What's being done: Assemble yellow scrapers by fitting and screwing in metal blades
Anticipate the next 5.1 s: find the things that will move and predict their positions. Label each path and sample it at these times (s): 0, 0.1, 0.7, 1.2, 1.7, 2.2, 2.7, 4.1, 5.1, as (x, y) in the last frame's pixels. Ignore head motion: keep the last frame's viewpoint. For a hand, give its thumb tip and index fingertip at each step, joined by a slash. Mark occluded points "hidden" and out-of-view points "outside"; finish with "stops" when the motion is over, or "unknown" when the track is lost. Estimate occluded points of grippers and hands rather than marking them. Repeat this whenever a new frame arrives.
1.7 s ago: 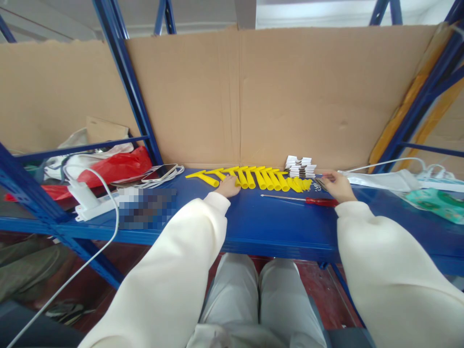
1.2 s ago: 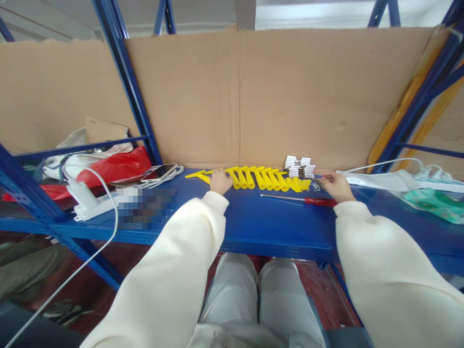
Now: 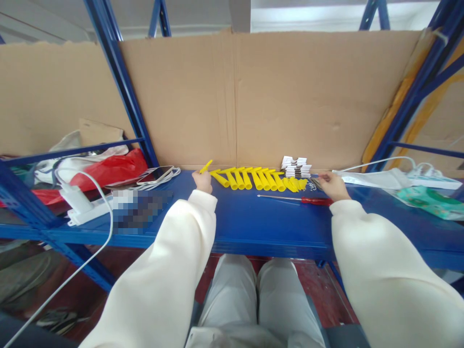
yellow scraper handle: (204, 169) (205, 167) (212, 154) (231, 164) (242, 165) (243, 184) (247, 183) (246, 186) (249, 187)
right hand: (318, 178)/(315, 177) (318, 178)/(315, 176) (318, 178)/(315, 177) (316, 179)/(314, 177) (298, 185)/(295, 186) (306, 186)/(303, 187) (318, 187)/(316, 182) (315, 178)/(322, 179) (268, 184)/(273, 184)

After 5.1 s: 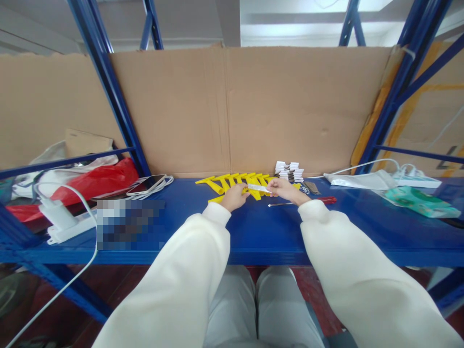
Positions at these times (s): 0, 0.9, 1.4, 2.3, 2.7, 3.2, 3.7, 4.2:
yellow scraper handle: (245, 193) (247, 191) (248, 192) (249, 192) (251, 193) (253, 194) stops
metal scraper blade: (257, 188) (263, 190) (263, 187) (263, 190) (265, 190) (266, 191) (271, 196) (272, 196)
left hand: (247, 193)/(249, 188) (247, 192)/(249, 187) (250, 194)/(251, 189) (253, 195)/(255, 188) (253, 195)/(258, 184) (256, 196)/(265, 187) (261, 199)/(271, 192) (258, 197)/(270, 191)

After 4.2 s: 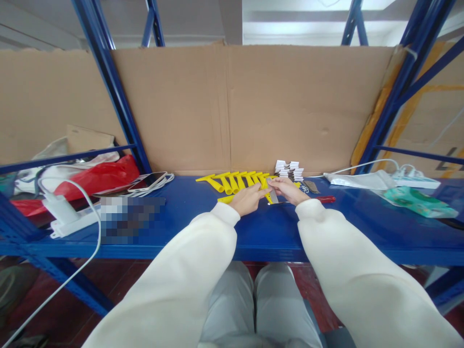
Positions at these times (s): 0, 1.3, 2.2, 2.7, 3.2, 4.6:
yellow scraper handle: (255, 194) (252, 191) (231, 194) (232, 197) (231, 199) (229, 199)
metal scraper blade: (272, 194) (264, 184) (269, 182) (261, 185) (263, 187) (266, 188)
left hand: (258, 195)/(270, 190) (252, 192)/(264, 183) (259, 187)/(266, 179) (257, 191)/(264, 184) stops
right hand: (263, 180)/(272, 187) (261, 189)/(267, 192) (295, 187)/(298, 185) (296, 189)/(298, 186) unknown

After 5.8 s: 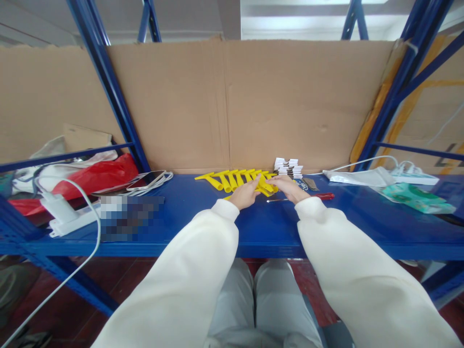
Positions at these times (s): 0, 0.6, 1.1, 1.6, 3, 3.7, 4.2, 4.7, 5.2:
yellow scraper handle: (255, 190) (256, 190) (256, 191) (257, 191) (259, 193) (261, 196) (264, 197) (264, 197) (261, 193)
metal scraper blade: hidden hidden hidden (270, 189) (270, 190) (271, 193) (275, 198) (275, 198) (273, 193)
small yellow clamp plate: (267, 186) (265, 187) (266, 188) (266, 190) (266, 192) (267, 196) (271, 198) (271, 197) (268, 193)
left hand: (258, 192)/(260, 174) (258, 192)/(260, 174) (259, 191)/(264, 183) (258, 191)/(266, 184) (259, 193)/(265, 187) (259, 196)/(266, 191) (262, 197)/(269, 194) (263, 197)/(270, 193) (260, 194)/(266, 189)
right hand: (263, 182)/(266, 184) (263, 184)/(267, 185) (266, 180)/(269, 177) (262, 183)/(266, 185) (299, 190)/(295, 191) (288, 185)/(288, 186) (268, 184)/(268, 187) (268, 185)/(267, 186) (269, 183)/(269, 180)

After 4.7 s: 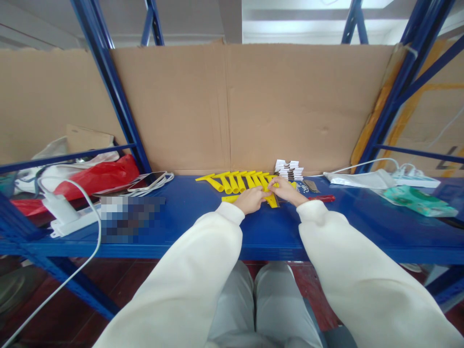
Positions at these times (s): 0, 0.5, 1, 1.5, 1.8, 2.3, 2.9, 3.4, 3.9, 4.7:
yellow scraper handle: (265, 198) (262, 194) (262, 191) (262, 189) (254, 181) (244, 176) (246, 198) (248, 200) stops
metal scraper blade: (276, 200) (275, 194) hidden hidden hidden (250, 160) hidden hidden hidden hidden
small yellow clamp plate: (272, 199) (269, 194) (268, 192) (267, 188) (258, 177) (248, 166) (255, 177) (257, 178) stops
left hand: (264, 199)/(271, 195) (261, 195)/(267, 191) (260, 193)/(264, 183) (257, 192)/(262, 180) (252, 184)/(255, 172) (249, 174)/(250, 176) (256, 187)/(255, 185) unknown
right hand: (269, 186)/(268, 188) (270, 184)/(270, 182) (263, 191)/(268, 190) (264, 186)/(268, 187) (307, 181)/(304, 183) (307, 191)/(304, 191) (307, 190)/(304, 189) (273, 179)/(273, 181) (265, 182)/(267, 184) (265, 181)/(267, 176)

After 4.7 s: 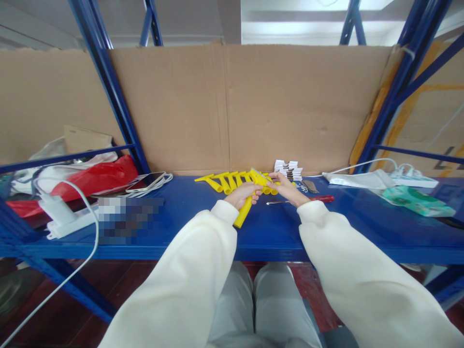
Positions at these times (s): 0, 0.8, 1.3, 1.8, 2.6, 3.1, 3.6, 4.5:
small yellow clamp plate: (258, 178) (251, 177) (247, 176) stops
red-handled screwdriver: (320, 199) (320, 199) (307, 200) (304, 195) (298, 186) (297, 186) (296, 186) (293, 186)
left hand: (265, 188)/(262, 186) (254, 187)/(252, 184) (252, 186)/(250, 184) stops
right hand: (264, 182)/(266, 177) (301, 177)/(297, 173) (315, 199)/(310, 199) unknown

